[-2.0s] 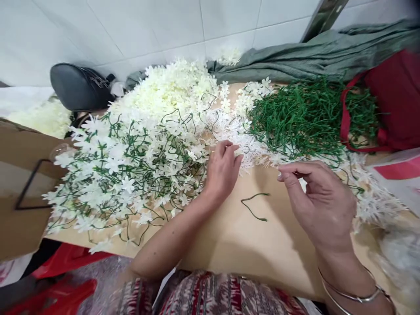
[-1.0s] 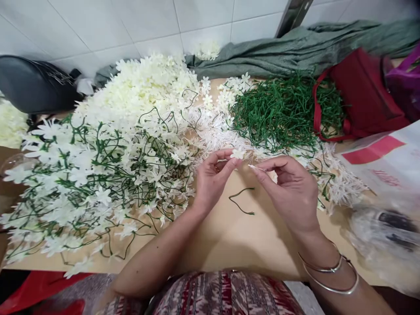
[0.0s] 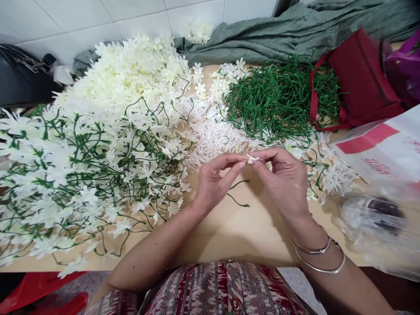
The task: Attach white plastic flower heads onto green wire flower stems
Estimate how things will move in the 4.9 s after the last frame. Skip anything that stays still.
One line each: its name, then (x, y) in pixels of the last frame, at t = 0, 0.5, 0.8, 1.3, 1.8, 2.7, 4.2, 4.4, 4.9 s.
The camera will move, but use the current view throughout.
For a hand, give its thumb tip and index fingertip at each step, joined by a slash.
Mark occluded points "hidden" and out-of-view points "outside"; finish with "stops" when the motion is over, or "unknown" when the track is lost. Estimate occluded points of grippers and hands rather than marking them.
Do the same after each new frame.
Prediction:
forked green wire stem: (229, 193) (229, 193) (232, 203) (240, 163) (228, 185) (229, 187) (228, 189) (228, 190) (239, 190)
white plastic flower head: (251, 159) (262, 152) (270, 152) (268, 150) (253, 160) (244, 165) (243, 166) (243, 164) (251, 206)
thin white plastic stamen: (256, 159) (267, 152) (278, 151) hidden hidden hidden hidden hidden hidden
left hand: (246, 165)/(249, 162) (249, 172)/(250, 167) (245, 183)/(241, 185) (244, 166)/(244, 162) (240, 162)/(242, 161) (243, 164)/(239, 168) (243, 165)/(241, 169) (244, 166)/(241, 170) (252, 185)/(244, 190)
right hand: (250, 159)/(249, 157) (259, 154)/(268, 157) (265, 150)/(274, 152) (266, 150)/(267, 152) (253, 158)/(254, 158) (242, 164)/(245, 163) (240, 165)/(246, 166) (238, 167)/(246, 165) (251, 156)/(243, 153)

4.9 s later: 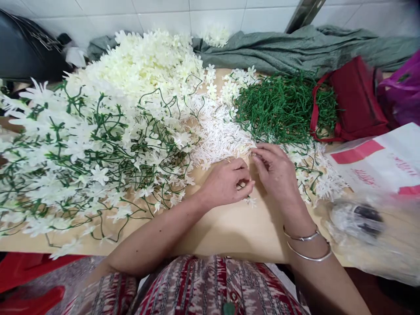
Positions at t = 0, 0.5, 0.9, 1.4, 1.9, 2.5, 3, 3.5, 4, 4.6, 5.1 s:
forked green wire stem: (241, 186) (230, 176) stops
white plastic flower head: hidden (246, 160) (237, 154) (234, 153) (236, 153) (236, 152) (243, 157) (244, 157) (247, 157) (246, 154) (247, 153)
left hand: (253, 182)/(245, 187) (247, 160)/(247, 159) (236, 150)/(231, 153) (237, 150)/(230, 148) (238, 151)/(232, 150) (237, 151)/(233, 149) (246, 155)/(240, 159) (247, 157)/(242, 160) (249, 159)/(245, 158) stops
right hand: (255, 156)/(247, 153) (245, 160)/(251, 159) (246, 159)/(245, 158) (245, 162)/(239, 161) (251, 157)/(252, 153) (254, 155)/(254, 152) (248, 159)/(246, 160) (248, 158)/(246, 161) (250, 156)/(249, 159) (248, 158)/(245, 158) (249, 159)/(246, 156)

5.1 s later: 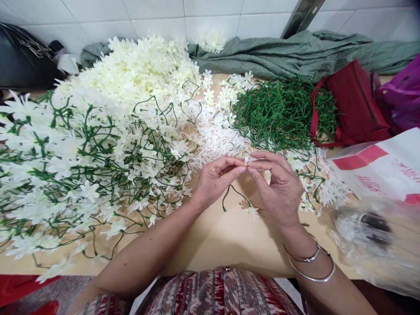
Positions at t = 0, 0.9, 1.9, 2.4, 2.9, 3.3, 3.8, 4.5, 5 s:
forked green wire stem: (230, 186) (230, 186) (230, 186) (230, 186) (230, 186) (230, 186) (230, 196) (237, 184) (236, 181)
white plastic flower head: (253, 211) (253, 211) (253, 211) (253, 211) (253, 211) (253, 211) (253, 211) (257, 193) (253, 186)
white plastic flower head: (247, 161) (246, 168) (252, 168) (247, 167) (246, 170) (271, 159) (273, 160) (262, 165) (251, 170)
left hand: (247, 169)/(246, 167) (249, 169)/(245, 170) (255, 176)/(245, 171) (248, 168)/(245, 168) (249, 169)/(245, 171) (265, 202)/(260, 201) (238, 221)/(242, 210) (252, 173)/(246, 172) (250, 168)/(243, 170)
right hand: (250, 167)/(247, 165) (245, 168)/(249, 169) (249, 170)/(255, 172) (254, 169)/(251, 162) (245, 170)/(249, 170) (270, 155)/(275, 157) (272, 158)/(280, 159) (259, 164)/(263, 162) (247, 170)/(254, 169)

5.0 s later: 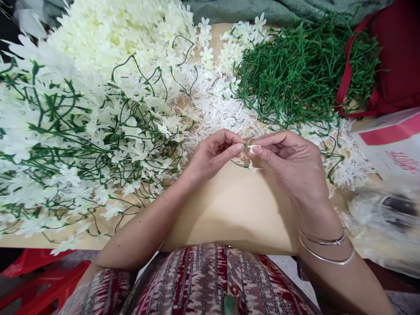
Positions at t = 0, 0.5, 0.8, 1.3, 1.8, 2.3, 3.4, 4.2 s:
forked green wire stem: (234, 162) (237, 162) (237, 162) (236, 164) (232, 169) (230, 173) (233, 169) (235, 170)
white plastic flower head: (254, 168) (257, 166) (256, 167) (254, 167) (250, 172) (251, 179) (252, 174) (255, 176)
right hand: (248, 150)/(257, 148) (250, 146)/(256, 146) (248, 151)/(255, 147) (245, 149)/(249, 149) (244, 149)/(250, 150) (243, 147)/(250, 148) (245, 148)/(254, 147) (252, 142)/(256, 139)

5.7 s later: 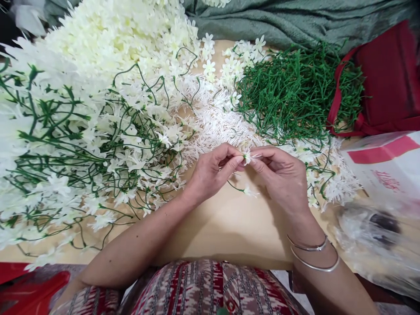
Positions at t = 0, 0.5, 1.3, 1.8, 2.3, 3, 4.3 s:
white plastic flower head: hidden hidden hidden hidden hidden (240, 182) (240, 169)
thin white plastic stamen: hidden hidden hidden hidden hidden (253, 163) (244, 168)
right hand: (248, 160)/(248, 159) (247, 162)/(246, 162) (247, 165)/(245, 168) (247, 169)/(244, 173) (225, 181)/(207, 181) (258, 165)/(252, 165) (243, 170)/(251, 174)

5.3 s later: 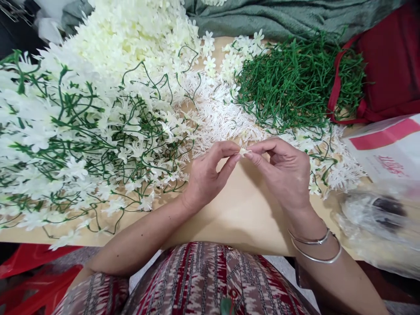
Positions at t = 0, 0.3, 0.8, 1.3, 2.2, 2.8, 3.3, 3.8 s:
white plastic flower head: (243, 152) (245, 152) (243, 151) (247, 148) (260, 140) (278, 134) (269, 137) (263, 139)
left hand: (239, 159)/(241, 153) (242, 159)/(242, 159) (239, 158)/(240, 158) (241, 159)/(243, 158) (229, 143)/(229, 135) (236, 138)/(240, 139) (234, 140)/(233, 144) (256, 108)/(251, 99)
right hand: (245, 153)/(246, 154) (244, 153)/(247, 155) (245, 152)/(248, 154) (245, 151)/(247, 141) (257, 139)/(262, 142) (280, 131)/(284, 138) (272, 134)/(275, 139) (263, 137)/(266, 141)

